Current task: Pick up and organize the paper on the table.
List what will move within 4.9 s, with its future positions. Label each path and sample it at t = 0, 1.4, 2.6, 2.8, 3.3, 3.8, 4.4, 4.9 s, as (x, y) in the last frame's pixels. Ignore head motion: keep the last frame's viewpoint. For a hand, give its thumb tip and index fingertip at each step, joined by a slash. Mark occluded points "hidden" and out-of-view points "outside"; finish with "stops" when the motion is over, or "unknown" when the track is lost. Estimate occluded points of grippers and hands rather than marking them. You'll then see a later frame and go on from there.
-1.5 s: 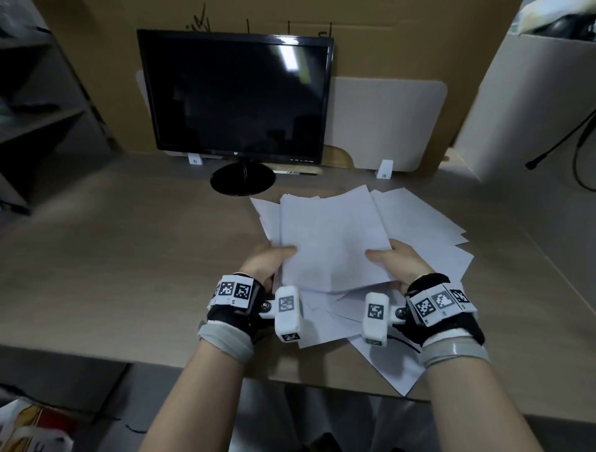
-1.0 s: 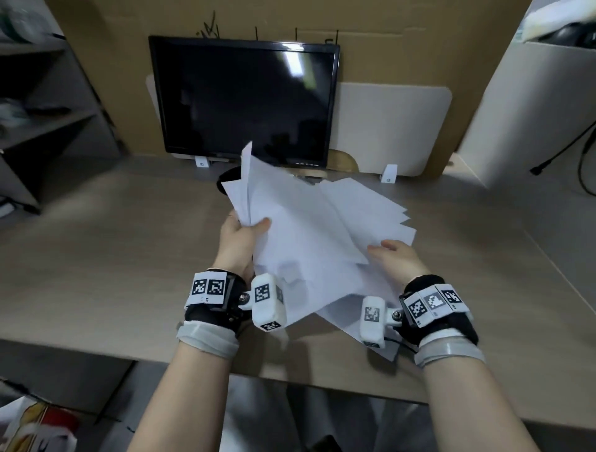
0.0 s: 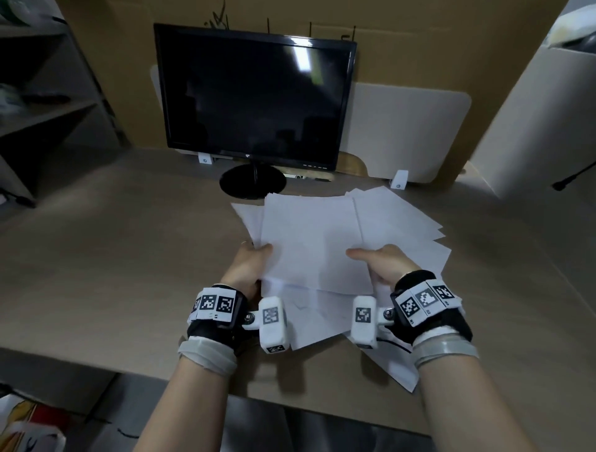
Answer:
stack of white paper sheets: (331, 256) (324, 251) (330, 249) (329, 250) (329, 240) (329, 238) (314, 226) (324, 249)
left hand: (272, 248)/(269, 245) (252, 228)/(252, 237) (290, 275)/(234, 222) (267, 265)/(240, 240) (257, 214)/(248, 210) (293, 221)/(286, 236) (273, 248)/(265, 248) (249, 265)/(250, 268)
right hand: (348, 252)/(368, 261) (333, 266)/(347, 257) (342, 261)/(363, 249) (343, 261)/(362, 250) (344, 252)/(363, 244) (315, 246)/(312, 243) (342, 238)/(339, 245) (345, 259)/(348, 273)

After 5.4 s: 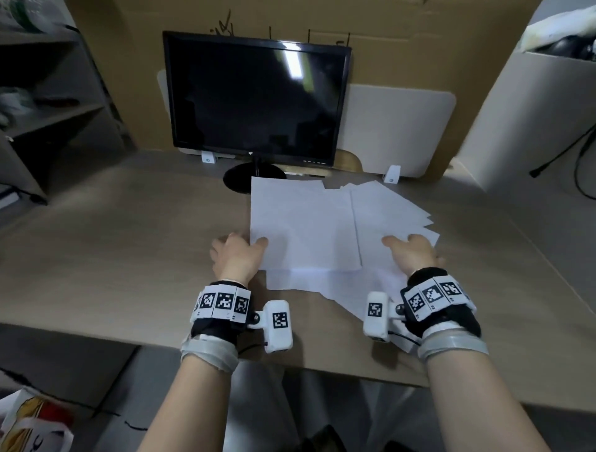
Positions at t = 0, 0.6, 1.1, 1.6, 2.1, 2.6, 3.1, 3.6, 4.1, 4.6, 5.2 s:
stack of white paper sheets: (331, 240) (345, 244) (345, 242) (343, 244) (372, 236) (485, 221) (448, 224) (331, 232) (314, 229) stops
left hand: (264, 238)/(244, 236) (337, 263)/(331, 259) (344, 269)/(327, 252) (335, 279)/(337, 249) (321, 266)/(325, 241) (319, 267)/(329, 242) (419, 227)/(405, 230) (283, 247)/(278, 241) (286, 241)/(284, 238) (292, 257)/(295, 260) (285, 250)/(291, 255)
right hand: (386, 238)/(408, 239) (424, 259)/(435, 269) (413, 261)/(417, 269) (400, 278)/(399, 277) (451, 268)/(460, 266) (543, 271)/(547, 270) (498, 264)/(502, 268) (384, 259)/(382, 255) (362, 255)/(365, 256) (355, 271)/(356, 283) (359, 265)/(355, 271)

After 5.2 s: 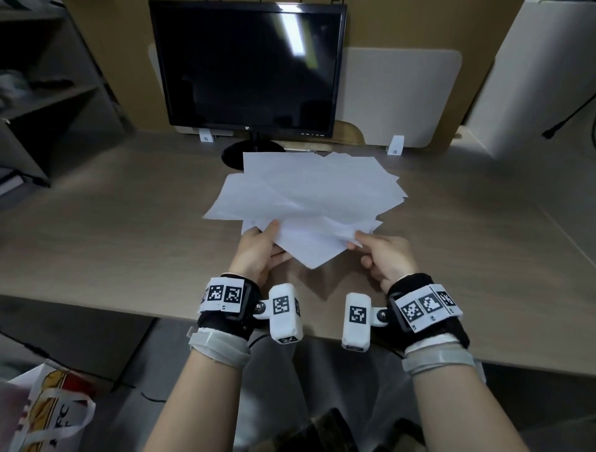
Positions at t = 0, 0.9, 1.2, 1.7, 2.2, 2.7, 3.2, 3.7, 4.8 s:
stack of white paper sheets: (309, 200) (311, 212) (317, 207) (334, 193) (354, 201) (369, 189) (305, 155) (305, 191) (305, 206)
left hand: (280, 221)/(287, 226) (255, 238)/(259, 235) (255, 242)/(247, 234) (245, 240)/(242, 228) (238, 238)/(231, 216) (264, 233)/(260, 216) (231, 192)/(257, 207) (249, 214)/(253, 221) (241, 208)/(251, 224)
right hand: (355, 234)/(353, 241) (383, 221)/(383, 226) (395, 214)/(397, 223) (417, 216)/(421, 225) (467, 232)/(469, 222) (455, 222)/(449, 221) (358, 177)/(357, 184) (360, 201)/(355, 201) (362, 221)/(356, 216)

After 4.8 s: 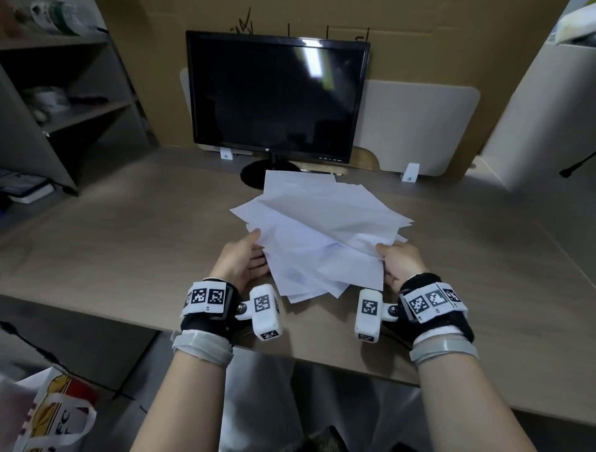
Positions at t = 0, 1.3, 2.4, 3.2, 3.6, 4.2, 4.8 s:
stack of white paper sheets: (321, 231) (311, 232) (300, 225) (293, 216) (297, 217) (305, 225) (308, 225)
left hand: (260, 230)/(267, 245) (269, 213)/(276, 239) (269, 230)/(277, 241) (263, 236)/(268, 240) (272, 234)/(271, 238) (254, 211)/(247, 228) (255, 231)/(259, 225)
right hand: (377, 249)/(371, 244) (358, 230)/(355, 247) (347, 228)/(347, 237) (289, 229)/(287, 239) (305, 226)/(304, 247) (358, 230)/(358, 232) (375, 230)/(372, 236)

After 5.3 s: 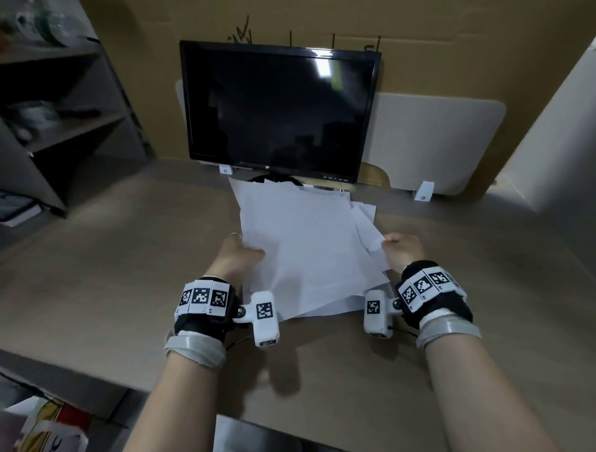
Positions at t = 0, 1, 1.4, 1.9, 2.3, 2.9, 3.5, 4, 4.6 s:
stack of white paper sheets: (309, 248) (335, 251) (342, 250) (341, 252) (343, 252) (346, 235) (386, 132) (390, 178) (392, 203)
left hand: (260, 257)/(258, 250) (318, 246)/(291, 252) (316, 247)/(289, 251) (323, 244)/(295, 253) (318, 260)/(306, 257) (311, 257)/(308, 238) (331, 196)/(316, 171) (337, 192)/(309, 165) (346, 203)/(326, 178)
right hand: (390, 245)/(380, 243) (370, 259)/(385, 258) (375, 264)/(389, 259) (374, 260)/(390, 258) (379, 260)/(390, 259) (396, 255)/(400, 249) (452, 198)/(452, 194) (502, 186)/(491, 181) (504, 188)/(489, 183)

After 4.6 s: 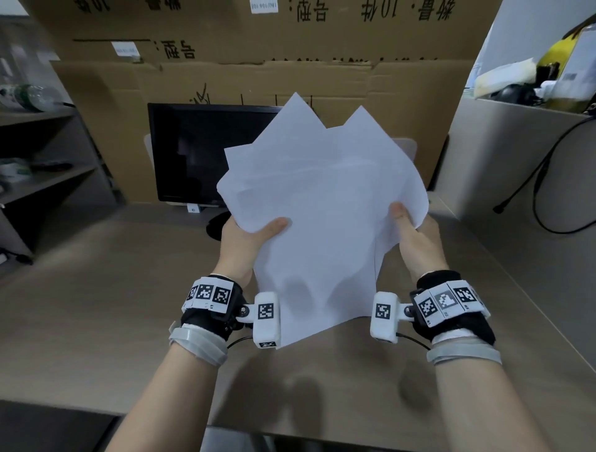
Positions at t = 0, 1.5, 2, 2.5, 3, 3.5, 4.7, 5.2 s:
stack of white paper sheets: (321, 219) (327, 214) (324, 214) (326, 219) (327, 216) (334, 226) (342, 229) (348, 198)
left hand: (284, 221)/(268, 204) (297, 209)/(276, 188) (296, 209)/(276, 188) (300, 187)/(263, 165) (308, 217)/(292, 203) (313, 234)/(292, 213) (306, 156)/(296, 170) (310, 199)/(298, 187)
right hand: (397, 200)/(392, 198) (427, 191)/(425, 185) (383, 206)/(388, 198) (400, 194)/(399, 182) (369, 224)/(371, 210) (367, 253)/(370, 237) (369, 241)/(378, 228) (376, 240)/(376, 220)

